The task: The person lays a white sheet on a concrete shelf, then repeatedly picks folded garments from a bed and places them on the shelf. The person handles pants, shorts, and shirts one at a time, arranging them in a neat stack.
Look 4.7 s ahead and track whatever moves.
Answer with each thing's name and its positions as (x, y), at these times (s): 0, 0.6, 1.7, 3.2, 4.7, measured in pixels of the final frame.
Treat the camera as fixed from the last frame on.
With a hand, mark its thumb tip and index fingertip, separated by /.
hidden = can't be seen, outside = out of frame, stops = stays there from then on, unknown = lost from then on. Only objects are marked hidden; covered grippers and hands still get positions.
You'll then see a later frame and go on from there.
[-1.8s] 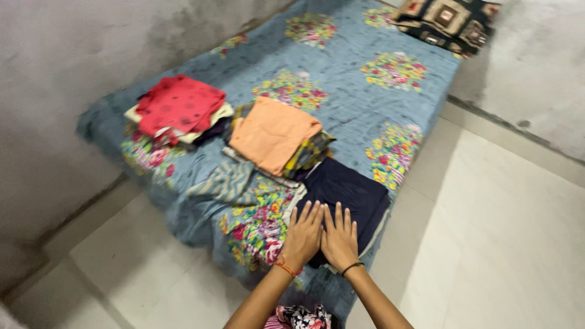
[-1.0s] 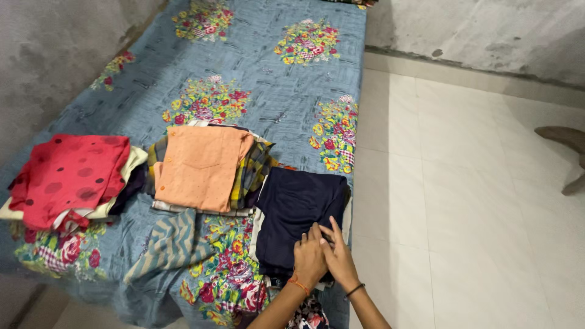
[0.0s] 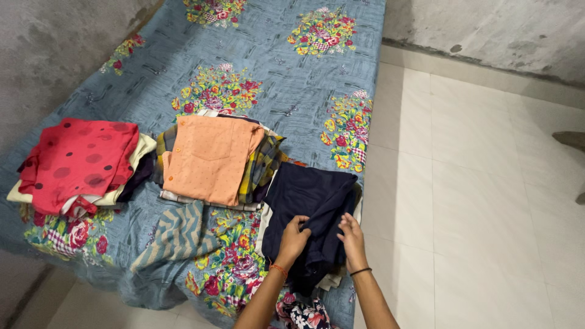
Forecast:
dark navy folded pants: (309, 219) (307, 217) (307, 217) (314, 228) (272, 250)
left hand: (308, 230)/(307, 219) (296, 227)/(301, 217) (309, 236)/(302, 217) (288, 240)/(302, 241) (244, 260)/(233, 231)
right hand: (344, 221)/(345, 214) (303, 237)/(309, 218) (342, 224)/(334, 220) (339, 216)/(328, 217) (296, 252)/(295, 232)

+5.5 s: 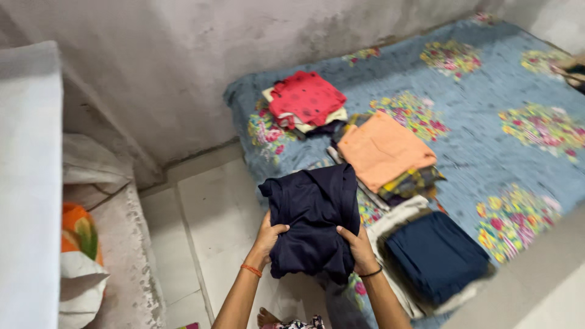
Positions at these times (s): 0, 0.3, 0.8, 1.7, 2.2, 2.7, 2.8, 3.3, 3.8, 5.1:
dark navy folded pants: (314, 222) (286, 223) (249, 224) (152, 251) outside outside outside outside outside outside
left hand: (287, 227)/(282, 203) (259, 234)/(251, 211) (217, 245)/(202, 223) (110, 316)/(73, 306) outside unknown
right hand: (338, 228)/(336, 215) (309, 225)/(305, 215) (264, 219)/(259, 207) (151, 243)/(136, 233) outside outside outside outside outside outside

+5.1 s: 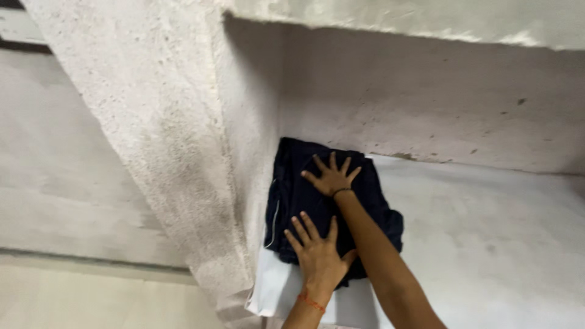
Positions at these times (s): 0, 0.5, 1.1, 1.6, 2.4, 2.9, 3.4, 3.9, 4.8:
left hand: (355, 251)/(332, 214) (356, 254)/(333, 220) (352, 268)/(336, 234) (405, 314)/(402, 282) outside outside outside unknown
right hand: (302, 173)/(316, 155) (305, 178)/(324, 159) (355, 261)/(365, 233) (397, 324)/(407, 289) outside outside outside unknown

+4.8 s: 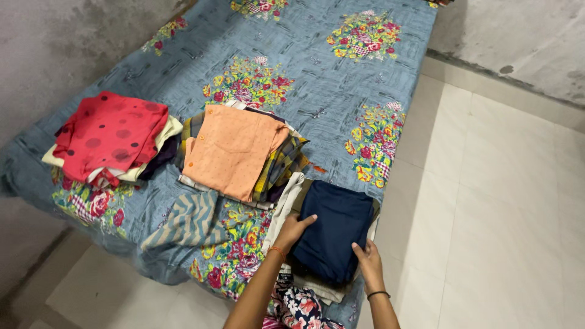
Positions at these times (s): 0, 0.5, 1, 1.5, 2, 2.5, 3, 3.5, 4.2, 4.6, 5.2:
teal-blue folded shorts: (333, 228) (323, 225) (298, 222) (190, 286) outside outside hidden hidden outside stops
left hand: (315, 216)/(308, 219) (305, 229)/(304, 209) (278, 239)/(271, 205) (183, 315)/(153, 280) outside outside unknown
right hand: (353, 244)/(361, 236) (329, 236)/(349, 216) (314, 232)/(325, 206) (222, 281)/(222, 243) outside/(83, 324) outside unknown

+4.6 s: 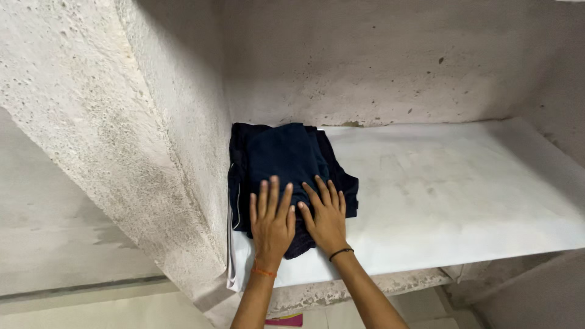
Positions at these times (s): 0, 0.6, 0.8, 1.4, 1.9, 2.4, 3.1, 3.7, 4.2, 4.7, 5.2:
left hand: (292, 206)/(287, 185) (371, 254)/(372, 229) (408, 279)/(416, 255) outside outside outside outside outside outside outside outside
right hand: (300, 204)/(305, 183) (365, 252)/(375, 224) (411, 279)/(422, 255) outside outside outside outside outside unknown

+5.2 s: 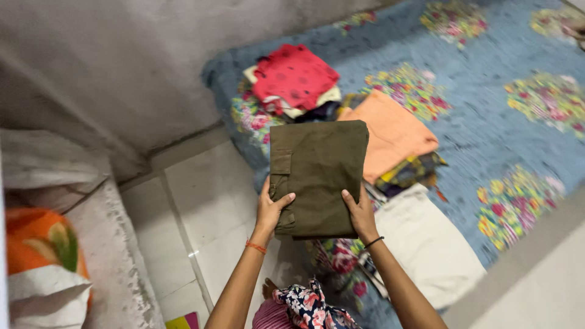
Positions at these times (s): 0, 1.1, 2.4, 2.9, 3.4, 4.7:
olive green folded pants: (317, 178) (66, 276) outside outside outside outside
left hand: (294, 196)/(277, 173) (81, 316)/(34, 312) unknown
right hand: (344, 190)/(348, 176) (146, 229)/(137, 202) outside outside outside (141, 217)/(113, 187)

